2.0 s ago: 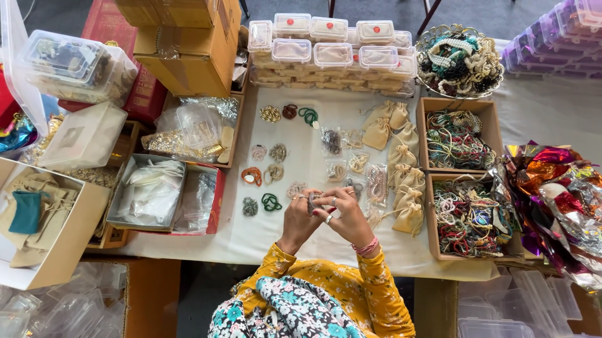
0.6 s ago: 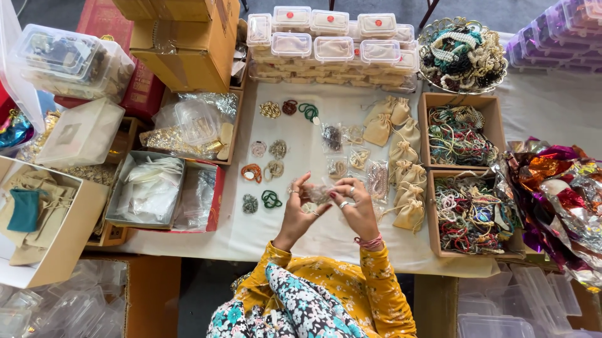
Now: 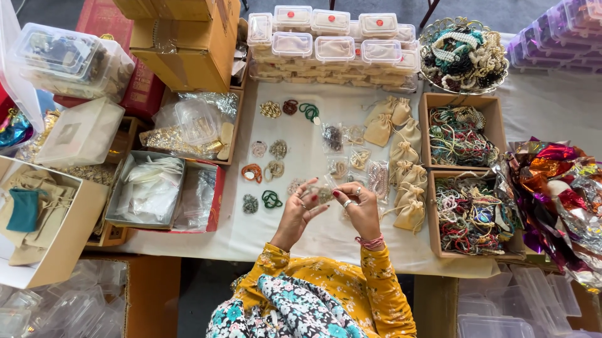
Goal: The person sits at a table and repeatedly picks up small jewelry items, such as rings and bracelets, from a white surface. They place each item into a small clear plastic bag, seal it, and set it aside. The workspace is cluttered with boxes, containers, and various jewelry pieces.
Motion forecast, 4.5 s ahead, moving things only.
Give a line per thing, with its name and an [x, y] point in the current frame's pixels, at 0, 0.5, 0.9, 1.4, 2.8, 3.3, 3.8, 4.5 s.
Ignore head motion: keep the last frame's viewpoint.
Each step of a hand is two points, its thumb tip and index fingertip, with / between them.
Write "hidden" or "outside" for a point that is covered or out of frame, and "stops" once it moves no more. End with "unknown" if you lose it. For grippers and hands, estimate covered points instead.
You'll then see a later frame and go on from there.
small clear bag with gray-green bead bracelet: [322, 192] [325, 196] [319, 202] [331, 201] [337, 189] [334, 188] stops
left hand: [308, 194]/[314, 181] [321, 203]/[320, 190] [313, 198]/[316, 198] [316, 208]/[318, 204] [313, 212]/[317, 209] [305, 210]/[307, 207] [210, 191]/[210, 186] [204, 182]/[195, 171]
right hand: [337, 193]/[335, 192] [339, 197]/[342, 188] [327, 201]/[328, 194] [340, 193]/[339, 193] [333, 194]/[339, 181] [335, 193]/[341, 180] [305, 208]/[301, 198] [317, 206]/[314, 196]

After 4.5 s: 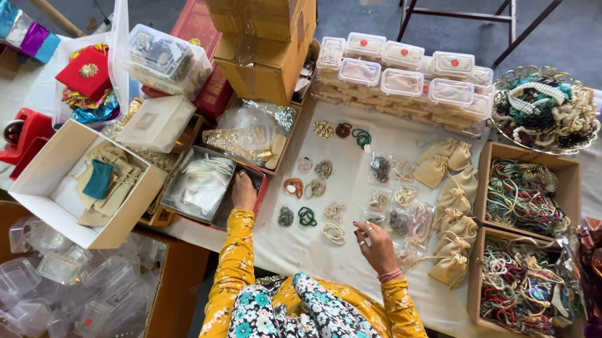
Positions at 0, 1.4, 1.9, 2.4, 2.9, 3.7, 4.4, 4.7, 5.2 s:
small clear plastic bag: hidden [343, 225] [341, 224] [343, 234] [343, 237] [343, 233] [323, 216] [321, 217] [341, 220]
gray-gold bead bracelet: [324, 169] [324, 169] [324, 169] [324, 169] [324, 169] [324, 169] [321, 164] [346, 190] [363, 208]
left hand: [252, 185]/[246, 173] [335, 222]/[342, 223] [335, 220]/[327, 208] [343, 229]/[341, 229] [343, 235]/[336, 236] [346, 242]/[347, 227] [336, 223]/[321, 204] [332, 227]/[319, 205] [356, 228]/[342, 207]
right hand: [357, 234]/[356, 223] [353, 224]/[350, 221] [352, 236]/[352, 235] [349, 235]/[353, 238] [349, 241]/[346, 232] [343, 238]/[345, 236] [329, 179]/[316, 160] [348, 193]/[343, 187] [372, 214]/[367, 205]

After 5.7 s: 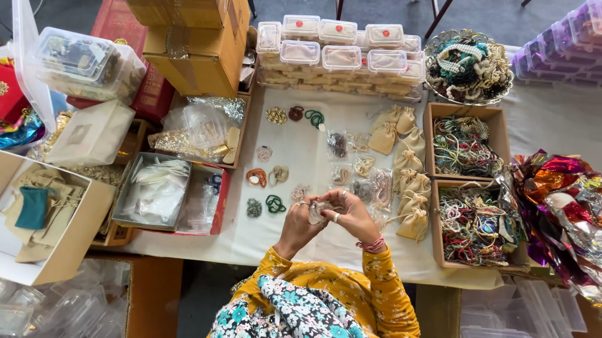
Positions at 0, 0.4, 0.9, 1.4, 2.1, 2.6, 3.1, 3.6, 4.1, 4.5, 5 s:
small clear plastic bag: [317, 211] [317, 208] [318, 211] [319, 209] [316, 215] [317, 203] [319, 204] [318, 199] [327, 205] [325, 207] [322, 202]
left hand: [328, 218]/[318, 200] [331, 218]/[318, 193] [333, 216]/[319, 190] [328, 220]/[318, 189] [316, 209]/[323, 207] [318, 214]/[321, 194] [317, 208]/[320, 196] [315, 207]/[317, 195] [320, 204]/[324, 201] [319, 204]/[321, 203] [314, 204]/[312, 195]
right hand: [325, 212]/[323, 198] [325, 212]/[326, 199] [322, 215]/[321, 206] [332, 210]/[328, 199] [327, 219]/[324, 209] [331, 213]/[328, 203] [334, 209]/[332, 204] [334, 202]/[338, 190] [337, 200]/[337, 198] [334, 201]/[332, 199] [330, 201]/[334, 194]

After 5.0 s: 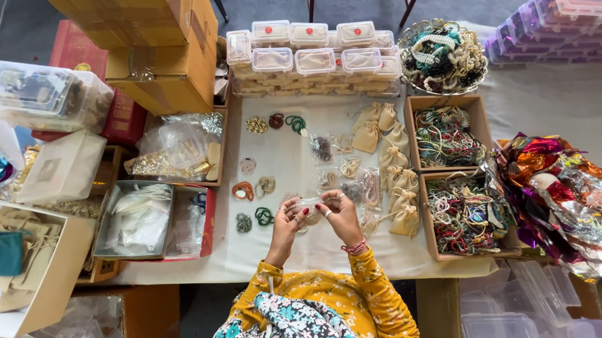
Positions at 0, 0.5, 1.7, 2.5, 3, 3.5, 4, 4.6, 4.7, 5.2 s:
small clear plastic bag: [309, 209] [297, 198] [307, 185] [311, 179] stops
gray-gold bead bracelet: [309, 215] [298, 202] [308, 187] [311, 182] stops
small clear plastic bag: hidden hidden hidden hidden hidden [184, 218] [186, 227] [199, 224] [196, 225] [299, 200]
left hand: [303, 211]/[301, 201] [299, 201]/[288, 188] [306, 193]/[304, 179] [218, 213]/[209, 204] [200, 232]/[184, 226] [187, 227]/[183, 219] [188, 226]/[181, 216] [197, 228]/[191, 222] [192, 223]/[189, 220] [291, 207]/[286, 199]
right hand: [319, 206]/[323, 198] [357, 189]/[361, 179] [351, 194]/[356, 183] [342, 199]/[345, 186] [337, 201]/[339, 188] [337, 202]/[338, 187] [336, 202]/[338, 189] [335, 203]/[335, 190] [334, 203]/[334, 191] [320, 211]/[320, 196]

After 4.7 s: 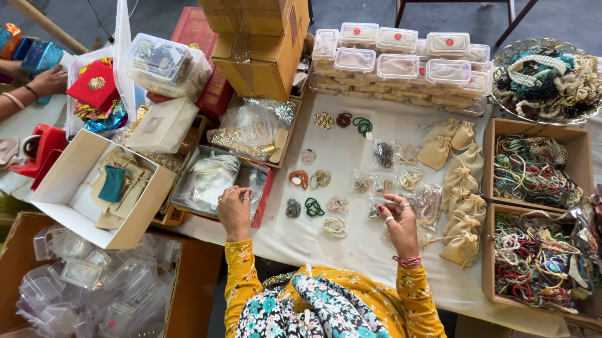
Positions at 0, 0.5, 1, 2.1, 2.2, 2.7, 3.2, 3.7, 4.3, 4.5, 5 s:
small clear plastic bag: [250, 195] [349, 195] [355, 208] [357, 213] [359, 218] [358, 218] [346, 201] [361, 229] [323, 222] [309, 211] [315, 218]
left hand: [247, 193]/[246, 190] [340, 200]/[336, 191] [354, 211]/[349, 198] [364, 230]/[365, 193] [363, 223]/[367, 191] [367, 226]/[363, 194] [356, 207]/[347, 187] [371, 237]/[369, 218] [332, 234]/[324, 213] [319, 222]/[310, 200] [324, 230]/[317, 204]
right hand: [383, 207]/[385, 196] [367, 211]/[370, 196] [363, 215]/[366, 205] [360, 216]/[359, 212] [361, 217]/[359, 212] [365, 213]/[358, 217] [386, 180]/[378, 178] [339, 155]/[336, 151] [347, 209]/[329, 195] [350, 207]/[337, 199] [349, 204]/[344, 197]

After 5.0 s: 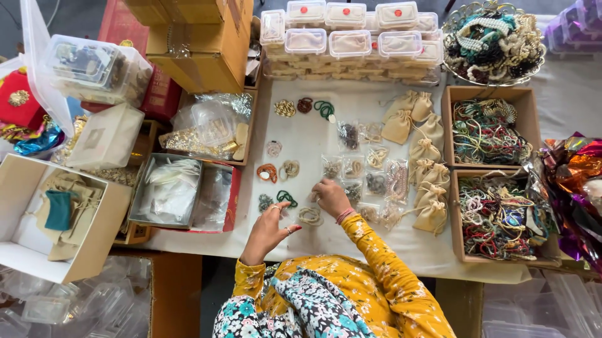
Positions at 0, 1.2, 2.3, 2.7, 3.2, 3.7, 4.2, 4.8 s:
small clear plastic bag: [287, 218] [318, 209] [322, 203] [328, 198] [321, 200] [320, 199] [333, 198] [327, 205]
pale pink bead bracelet: [313, 196] [320, 207] [322, 203] [328, 199] [321, 200] [320, 200] [333, 201] [326, 208]
left hand: [298, 228]/[287, 203] [332, 222]/[314, 185] [324, 204]/[313, 183] [324, 207]/[323, 201] [322, 207]/[319, 195] [325, 210]/[317, 187] [326, 211]/[317, 184] [322, 207]/[320, 200]
right hand: [320, 195]/[314, 190] [327, 211]/[324, 201] [328, 211]/[329, 199] [342, 200]/[339, 196] [333, 204]/[332, 196] [336, 200]/[335, 198] [347, 195]/[344, 193] [335, 203]/[333, 200]

